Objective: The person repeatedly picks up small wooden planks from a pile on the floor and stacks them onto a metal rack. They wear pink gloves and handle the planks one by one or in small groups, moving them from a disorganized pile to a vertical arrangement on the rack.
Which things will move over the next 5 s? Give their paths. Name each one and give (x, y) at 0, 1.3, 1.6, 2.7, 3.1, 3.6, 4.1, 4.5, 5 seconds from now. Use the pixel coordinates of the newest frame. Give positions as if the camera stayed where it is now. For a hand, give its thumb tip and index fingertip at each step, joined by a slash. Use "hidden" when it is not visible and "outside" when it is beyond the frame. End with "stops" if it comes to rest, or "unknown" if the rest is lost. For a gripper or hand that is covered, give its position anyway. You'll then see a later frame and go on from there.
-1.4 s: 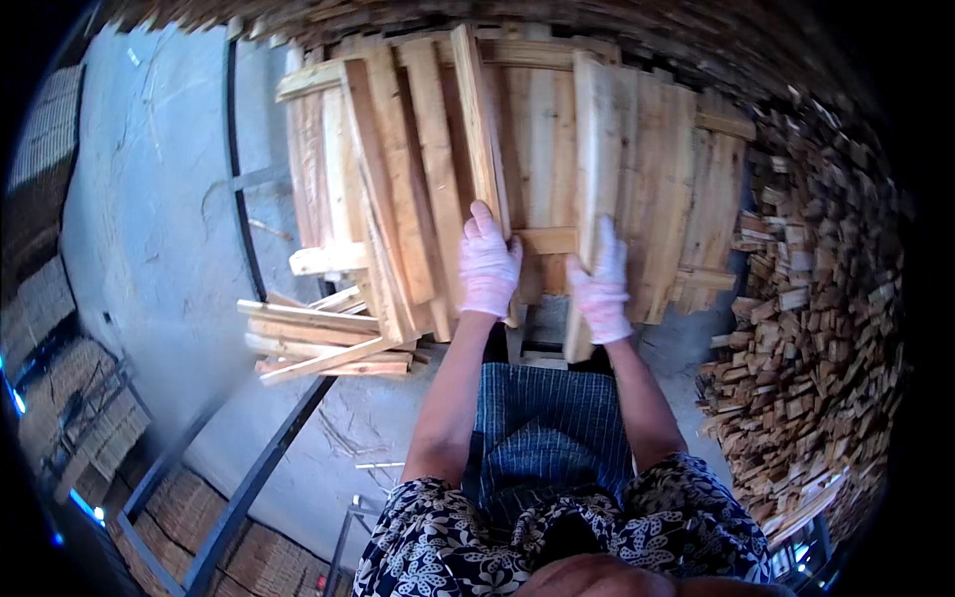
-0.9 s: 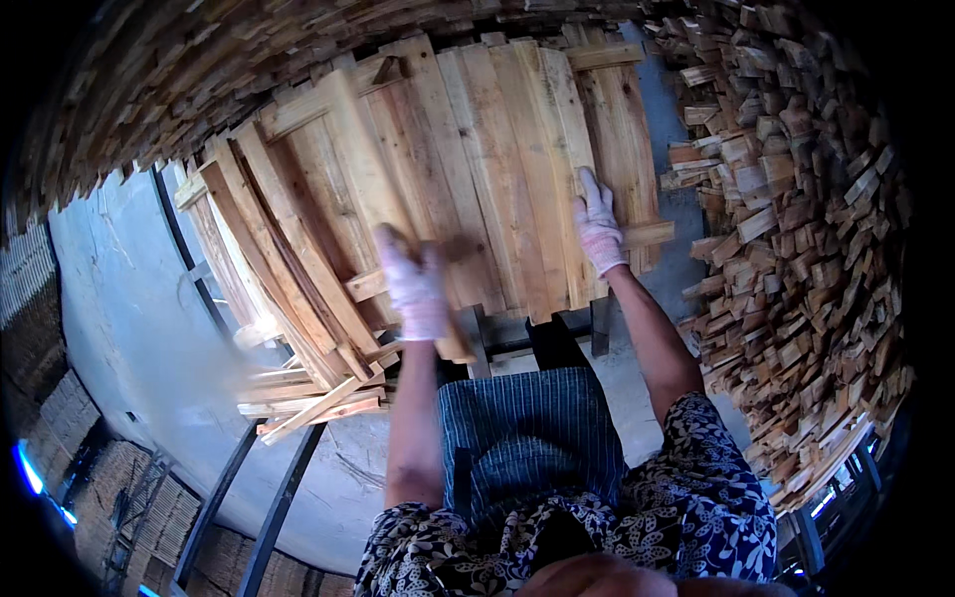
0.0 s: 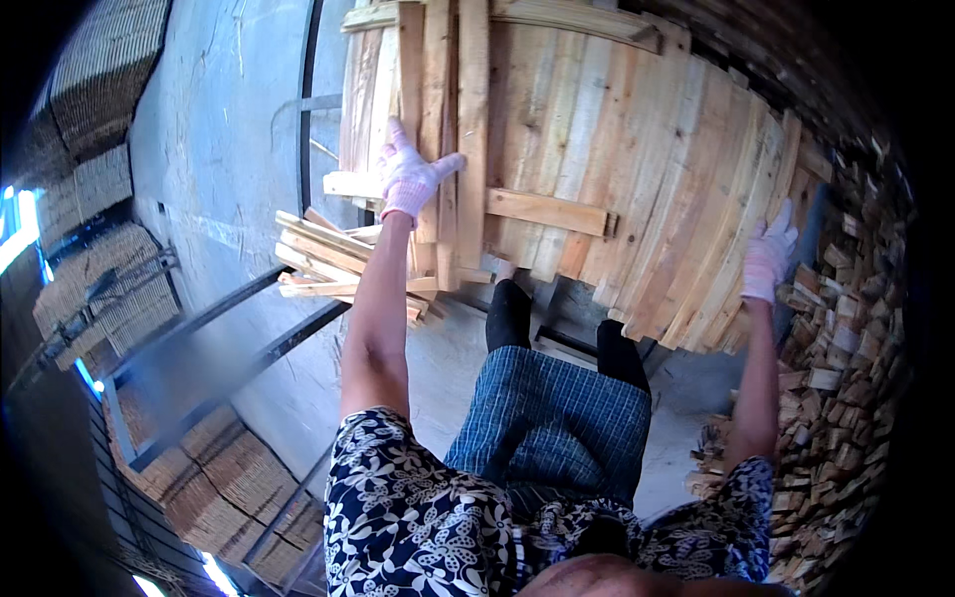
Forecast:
wide tan wooden plank: (472, 142) (655, 183) (793, 263) (790, 263) (776, 239) (796, 246) (805, 247) hidden hidden
small bunch of tan planks: (422, 142) (496, 109) (494, 116) (727, 218) (753, 215) (742, 218) hidden hidden hidden
left hand: (458, 160)/(390, 121) (520, 136)/(472, 79) (513, 133)/(457, 87) (726, 243)/(734, 189) (740, 248)/(757, 206) (737, 269)/(745, 223) (742, 278)/(747, 226) (500, 301)/(497, 294) (408, 283)/(401, 305)
right hand: (760, 217)/(786, 204) (642, 201)/(683, 182) (798, 254)/(805, 245) (789, 241)/(815, 231) (779, 235)/(792, 217) (817, 207)/(823, 206) (815, 205)/(832, 197) (537, 319)/(528, 298) (414, 281)/(416, 262)

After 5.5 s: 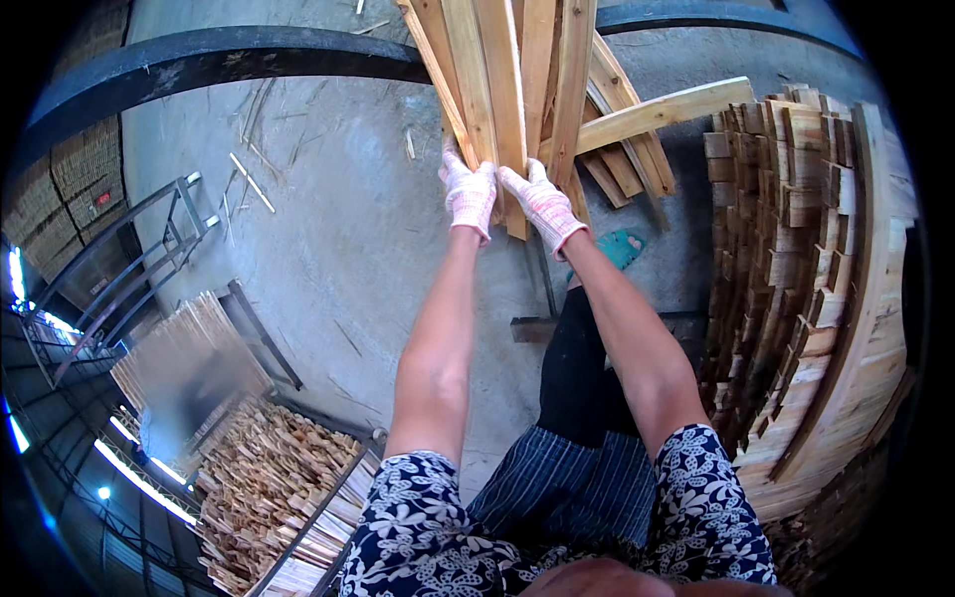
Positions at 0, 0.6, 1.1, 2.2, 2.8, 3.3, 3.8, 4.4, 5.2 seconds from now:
long light wooden slat: (504, 90) (542, 192) hidden (827, 495) (834, 464) hidden hidden (848, 466) (848, 466)
reddish wooden slat: (445, 82) (471, 157) hidden (856, 335) (750, 522) (675, 478) (668, 483) (698, 499) (727, 470)
left hand: (492, 163)/(444, 139) (543, 329)/(517, 277) (722, 486)/(740, 443) (860, 353)/(893, 285) (736, 534)/(744, 490) (681, 480)/(683, 470) (676, 481)/(677, 470) (697, 528)/(701, 504) (760, 430)/(753, 412)
right hand: (496, 170)/(526, 159) (527, 364)/(576, 257) (713, 539)/(783, 519) (814, 486)/(835, 462) (832, 457)/(849, 432) (831, 466)/(854, 439) (739, 503)/(759, 497) (684, 529)/(693, 523) (707, 494)/(721, 484)

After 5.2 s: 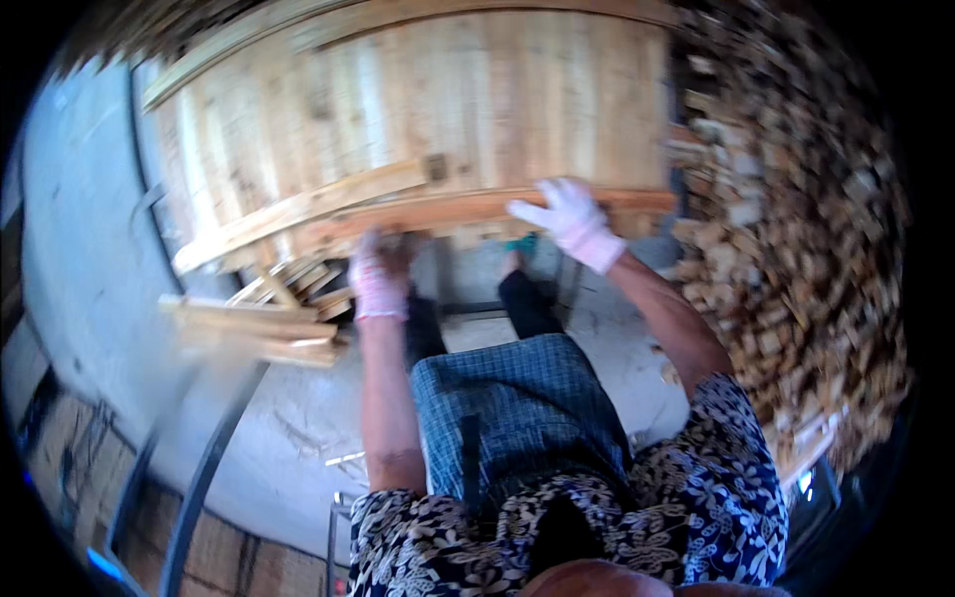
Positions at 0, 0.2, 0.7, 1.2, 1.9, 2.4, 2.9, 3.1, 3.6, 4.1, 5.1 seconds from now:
reddish wooden slat: (485, 207) (497, 202) (481, 191) (507, 154) stops
bundle of mixed wooden planks: hidden hidden hidden hidden (794, 434) (794, 434) (797, 448) (795, 454) (790, 464) (782, 463) (724, 508)
left hand: (372, 228)/(382, 219) (395, 217)/(378, 219) (400, 209)/(390, 211) (310, 340)/(314, 328) (413, 282)/(416, 237) (713, 479)/(719, 457) (772, 463)/(749, 437) (767, 468)/(747, 437) (746, 478)/(752, 454) (782, 461)/(766, 429) (699, 506)/(720, 460)
right hand: (545, 214)/(513, 206) (572, 207)/(536, 197) (574, 198)/(542, 183) (385, 371)/(377, 360) (513, 401)/(528, 376) (754, 497)/(754, 497) (773, 476)/(749, 466) (779, 479)/(763, 471) (769, 463)/(758, 468) (765, 479)/(760, 454) (687, 525)/(690, 491)

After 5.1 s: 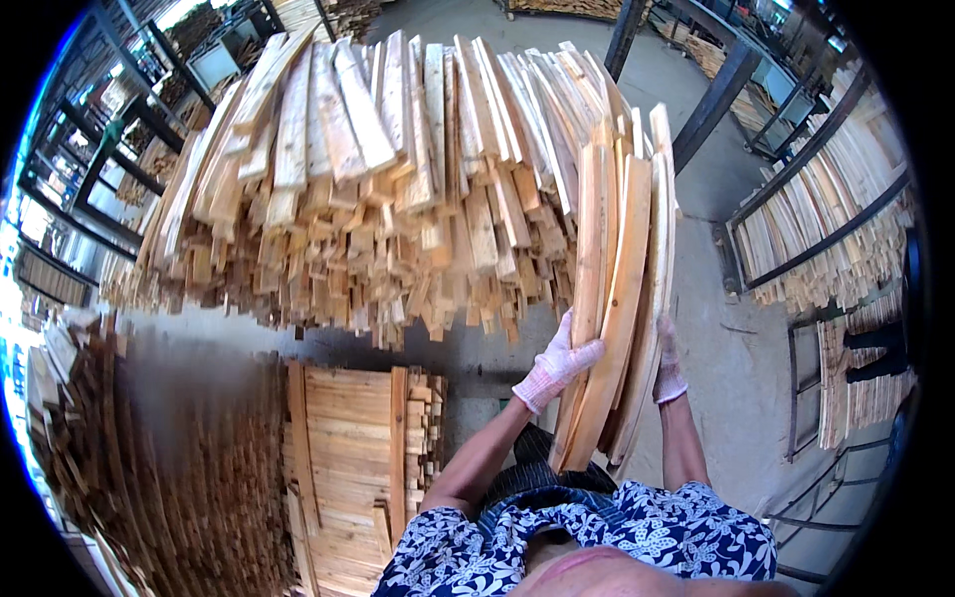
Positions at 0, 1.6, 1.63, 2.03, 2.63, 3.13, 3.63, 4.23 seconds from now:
bundle of mixed wooden planks: (619, 298) (351, 458) (352, 458) (334, 498) (322, 512) (322, 512) (322, 512) (349, 472)
small bunch of pale planks: hidden (364, 527) (364, 531) (362, 549) (365, 596) (356, 594) (349, 596) outside
flat tan wooden plank: hidden hidden hidden hidden (344, 514) (350, 590) stops
left hand: (602, 345)/(579, 306) (357, 515)/(353, 522) (358, 521)/(353, 529) (368, 541)/(361, 554) (356, 596)/(358, 596) (352, 594)/(353, 592) (358, 591)/(342, 596) (350, 534)/(334, 536)
right hand: (668, 317)/(643, 307) (374, 437)/(360, 409) (374, 433)/(363, 407) (368, 481)/(350, 459) (371, 503)/(344, 495) (372, 585)/(349, 573) (317, 553)/(300, 548) (344, 454)/(328, 428)

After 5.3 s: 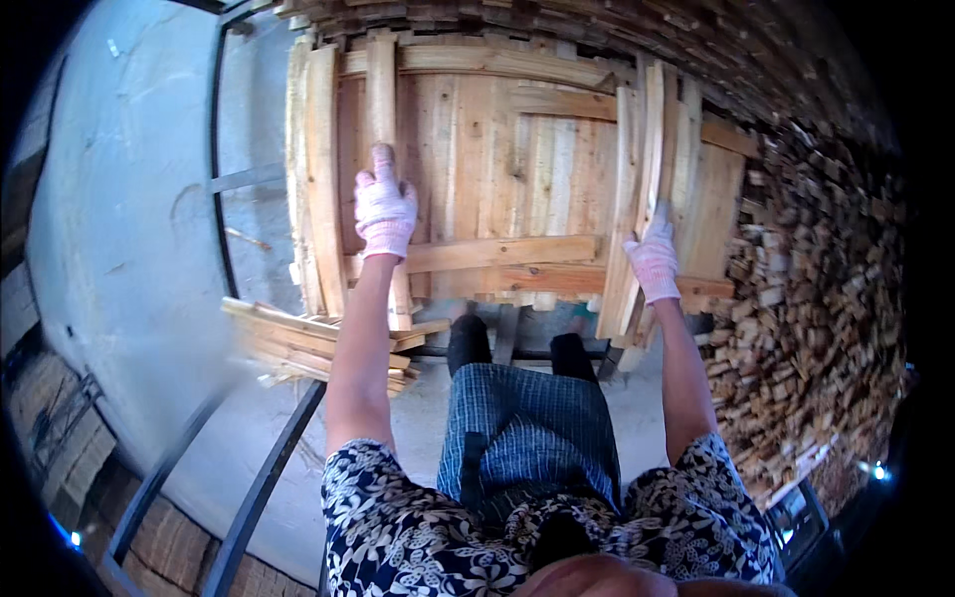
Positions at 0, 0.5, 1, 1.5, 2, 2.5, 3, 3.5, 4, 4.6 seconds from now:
bundle of mixed wooden planks: (654, 201) (645, 207) (645, 207) (651, 228) (723, 242) (675, 231) (744, 263) (644, 213) (524, 169) (377, 165)
small bunch of pale planks: (301, 179) (306, 168) (302, 173) (306, 177) (306, 177) (306, 177) (306, 177) (306, 177) (306, 177) (261, 157)
narrow tan wooden plank: (386, 179) (352, 185) (352, 185) (352, 185) hidden hidden hidden hidden hidden hidden
cream wooden plank: (657, 187) (489, 172) (373, 187) (373, 187) (373, 187) (373, 187) (373, 187) (373, 187) (373, 187) hidden
pale knotty wooden planks: hidden hidden hidden hidden (723, 226) (706, 243) (723, 224) (650, 225) (356, 159) (356, 159)
left hand: (409, 186)/(380, 149) (307, 187)/(298, 182) (303, 196)/(287, 189) (614, 211)/(588, 179) (663, 231)/(633, 183) (627, 227)/(601, 192) (659, 209)/(625, 180) (583, 211)/(540, 166) (362, 182)/(326, 164) (295, 226)/(287, 200)
right hand: (632, 234)/(667, 206) (471, 207)/(512, 174) (398, 225)/(408, 189) (663, 231)/(696, 218) (714, 233)/(741, 214) (653, 228)/(686, 203) (725, 274)/(750, 251) (622, 236)/(656, 196) (500, 178)/(546, 145) (379, 189)/(410, 146)

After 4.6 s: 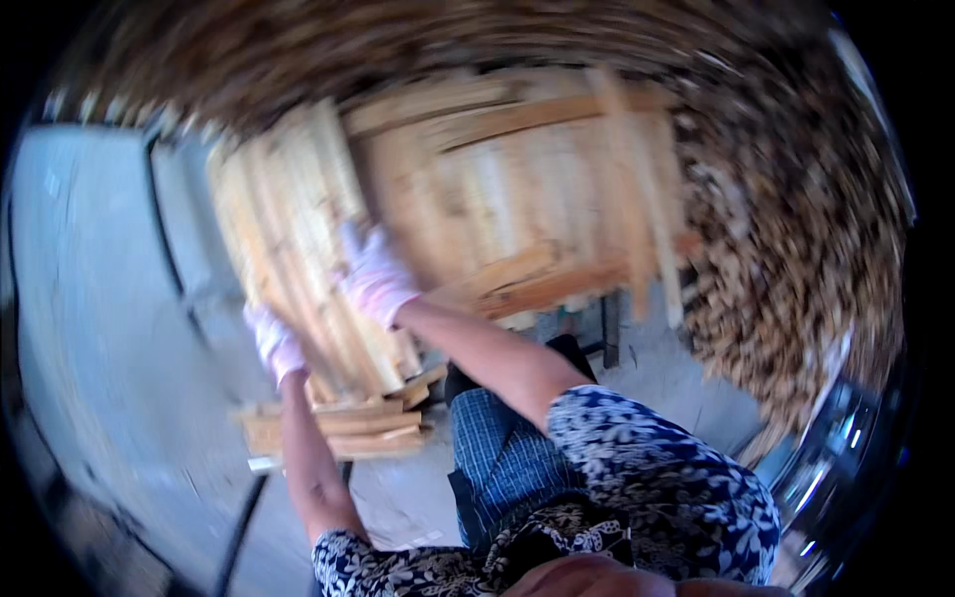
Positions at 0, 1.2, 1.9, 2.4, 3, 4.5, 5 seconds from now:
bundle of mixed wooden planks: (351, 246) hidden hidden hidden hidden hidden (475, 303)
small bunch of pale planks: (242, 261) hidden hidden hidden hidden hidden (379, 350)
bundle of tan wooden planks: hidden (865, 338) (863, 324) (861, 333) (859, 332) (759, 411) (671, 328)
left hand: (292, 317)/(276, 294) (835, 354)/(852, 331) (835, 344)/(848, 323) (841, 364)/(844, 337) (845, 339)/(843, 314) (761, 430)/(753, 382) (675, 361)/(647, 311)
right hand: (359, 267)/(375, 217) (805, 394)/(816, 390) (827, 364)/(821, 373) (830, 382)/(820, 369) (836, 380)/(830, 364) (771, 433)/(761, 408) (703, 349)/(691, 311)

